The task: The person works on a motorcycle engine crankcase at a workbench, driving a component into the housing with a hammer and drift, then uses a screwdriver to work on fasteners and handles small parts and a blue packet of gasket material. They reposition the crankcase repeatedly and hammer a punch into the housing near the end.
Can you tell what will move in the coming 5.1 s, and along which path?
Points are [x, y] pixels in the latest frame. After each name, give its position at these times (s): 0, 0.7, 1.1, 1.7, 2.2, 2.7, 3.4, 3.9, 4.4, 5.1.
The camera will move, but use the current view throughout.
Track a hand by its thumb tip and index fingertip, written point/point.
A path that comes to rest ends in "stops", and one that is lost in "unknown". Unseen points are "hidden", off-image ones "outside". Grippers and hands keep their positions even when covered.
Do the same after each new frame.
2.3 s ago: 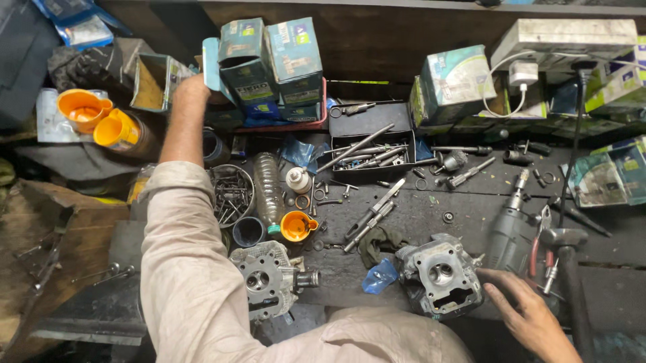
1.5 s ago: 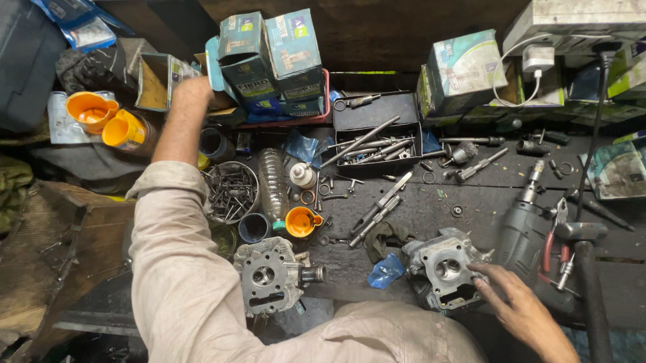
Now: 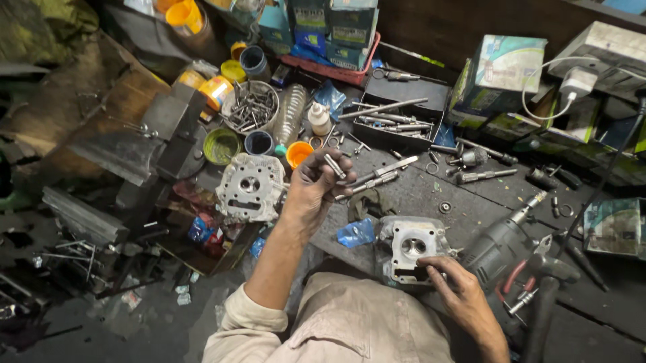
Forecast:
short metal valve guide tube: [334, 166] [373, 209] [369, 209] [332, 196] [412, 233] [422, 247] [411, 226] [403, 221] [402, 219] [425, 240]
thin steel rod tool: hidden hidden hidden [490, 217] [522, 251] [429, 263] [432, 248] [434, 236] [430, 238] [439, 255]
left hand: [328, 167]/[337, 154] [374, 208]/[375, 201] [373, 215]/[374, 210] [340, 192]/[339, 190] [408, 234]/[414, 222] [405, 248]/[427, 244] [413, 232]/[412, 223] [404, 224]/[405, 219] [407, 223]/[407, 219] [428, 242]/[410, 235]
right hand: [430, 271]/[422, 262] [454, 254]/[449, 242] [458, 179]/[474, 166] [497, 217]/[498, 208] [527, 257]/[524, 250] [429, 265]/[423, 255] [541, 229]/[547, 228] [434, 246]/[438, 232] [428, 245]/[433, 233] [446, 273]/[428, 272]

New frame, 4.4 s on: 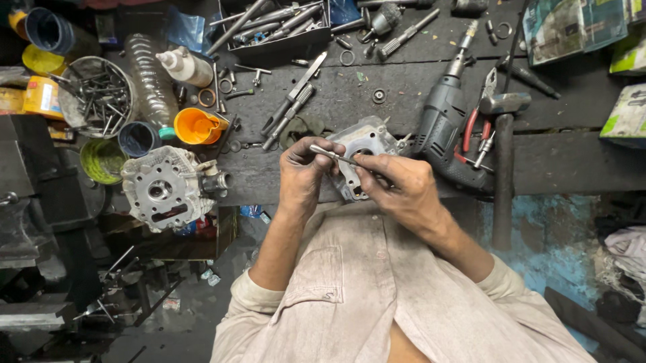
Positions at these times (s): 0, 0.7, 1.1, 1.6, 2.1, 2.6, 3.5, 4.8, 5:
short metal valve guide tube: [324, 152] [353, 169] [352, 166] [294, 150] [331, 153] [354, 163] [344, 156] [361, 143] [369, 152]
thin steel rod tool: [357, 164] [371, 181] [369, 179] [368, 176] [365, 167] [379, 172] [383, 171] [380, 161] [387, 170]
left hand: [330, 156]/[331, 148] [356, 171]/[336, 171] [365, 180]/[346, 172] [293, 148]/[302, 142] [334, 158]/[337, 149] [359, 172]/[364, 158] [349, 167]/[352, 151] [353, 145]/[362, 138] [369, 155]/[370, 157]
right hand: [359, 172]/[358, 157] [381, 203]/[369, 203] [391, 201]/[373, 203] [401, 196]/[392, 204] [398, 183]/[394, 196] [395, 171]/[393, 190] [428, 188]/[415, 200] [387, 181]/[387, 182] [391, 196]/[394, 190]

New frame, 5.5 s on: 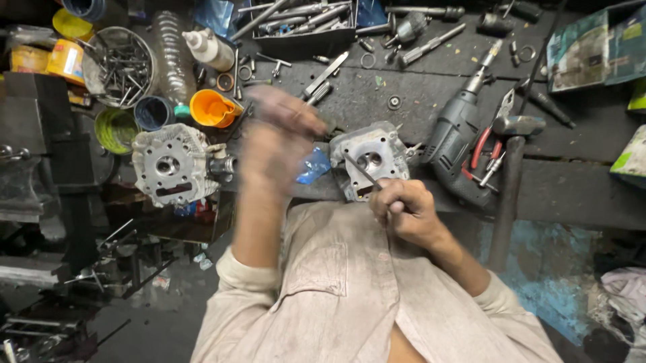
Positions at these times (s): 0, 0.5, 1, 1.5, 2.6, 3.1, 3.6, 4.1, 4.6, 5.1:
short metal valve guide tube: [322, 151] [284, 149] hidden hidden hidden hidden [327, 163] [341, 135] [342, 135] [357, 158]
thin steel rod tool: [363, 172] [402, 187] [335, 138] [337, 146] [331, 138] [357, 187] [373, 157] [365, 158] [366, 161] [369, 173]
dirty olive green rag: [315, 127] [315, 127] [325, 148] [331, 147] [337, 139] [300, 107] [305, 105] stops
left hand: [291, 108]/[290, 114] [301, 145]/[282, 150] [315, 147]/[303, 144] [334, 153]/[310, 147] [341, 147]/[314, 149] [278, 109]/[254, 103] [330, 165]/[317, 157] [334, 136]/[342, 129] [337, 137]/[344, 131] [358, 162]/[360, 160]
right hand: [393, 207]/[384, 209] [408, 166]/[398, 173] [348, 170]/[346, 172] [343, 167]/[338, 161] [347, 161]/[342, 165] [383, 196]/[387, 201] [400, 175]/[391, 185] [385, 177]/[379, 189] [386, 176]/[381, 190] [383, 191]/[373, 196]

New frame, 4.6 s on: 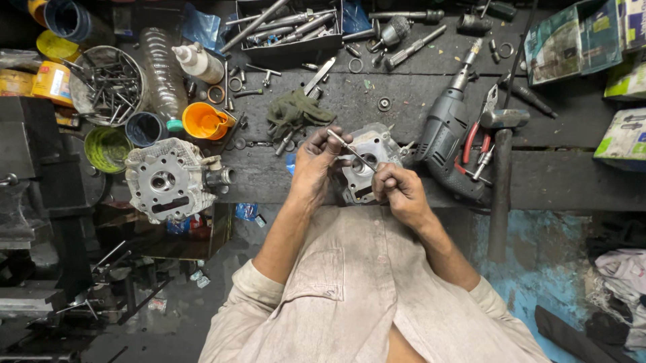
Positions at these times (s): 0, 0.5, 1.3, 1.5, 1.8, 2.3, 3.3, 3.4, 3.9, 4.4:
short metal valve guide tube: [337, 138] [354, 159] [332, 147] [335, 146] [341, 151] [360, 169] [355, 142] [356, 142] [355, 151] [356, 150]
thin steel rod tool: [363, 161] [366, 173] [365, 164] [366, 164] [373, 163] [375, 173] [369, 151] [370, 154] [370, 161] [370, 161]
left hand: [333, 140]/[339, 134] [355, 163]/[357, 161] [336, 156]/[338, 143] [340, 152]/[341, 141] [342, 159]/[352, 149] [363, 178]/[371, 167] [350, 145]/[356, 137] [351, 144]/[357, 136] [351, 146]/[349, 138] [360, 152]/[353, 143]
right hand: [384, 175]/[380, 189] [382, 190]/[373, 196] [401, 179]/[396, 191] [401, 178]/[393, 190] [402, 174]/[396, 188] [386, 174]/[384, 189] [380, 174]/[370, 167] [387, 172]/[373, 165] [367, 166]/[378, 146] [372, 165]/[373, 160]

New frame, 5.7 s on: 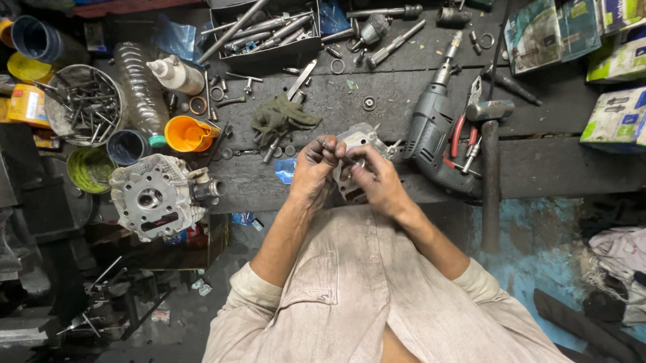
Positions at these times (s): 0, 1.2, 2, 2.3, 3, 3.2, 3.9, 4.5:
short metal valve guide tube: [334, 158] [338, 140] [185, 174] [168, 174] outside hidden hidden hidden
thin steel rod tool: [348, 163] [350, 159] [373, 140] [356, 137] [390, 155] [397, 168] [388, 169] [387, 156]
left hand: [337, 151]/[331, 149] [340, 137]/[343, 130] [182, 175]/[185, 165] [178, 168]/[186, 154] outside outside outside outside
right hand: [356, 164]/[349, 163] [352, 168]/[353, 156] [381, 148]/[370, 160] [360, 153]/[346, 162] [385, 168]/[370, 170] [390, 179]/[377, 179] [377, 182]/[364, 180] [376, 169]/[365, 170]

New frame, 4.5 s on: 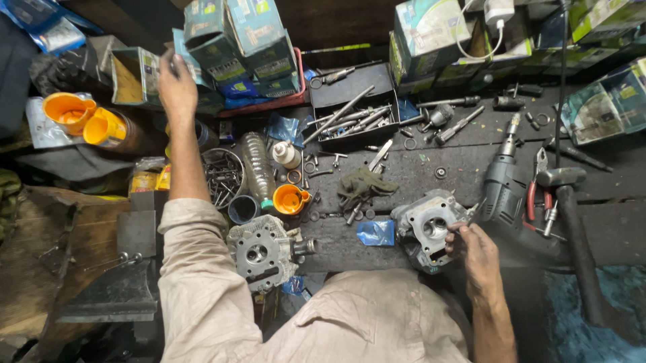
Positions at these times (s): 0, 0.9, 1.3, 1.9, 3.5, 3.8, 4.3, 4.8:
thin steel rod tool: [472, 217] [474, 218] [478, 224] [483, 225] [480, 238] hidden hidden hidden
small light blue parts box: hidden hidden hidden hidden hidden [390, 220] [453, 249] [473, 233]
left hand: [175, 47]/[169, 40] [211, 60]/[205, 51] [203, 71]/[198, 61] [207, 84]/[205, 71] unknown
right hand: [463, 228]/[451, 230] [465, 228]/[454, 228] [467, 235]/[455, 235] [470, 235]/[458, 236] [466, 251]/[459, 244] [416, 255]/[412, 235] [449, 249]/[435, 241] [483, 244]/[489, 229]

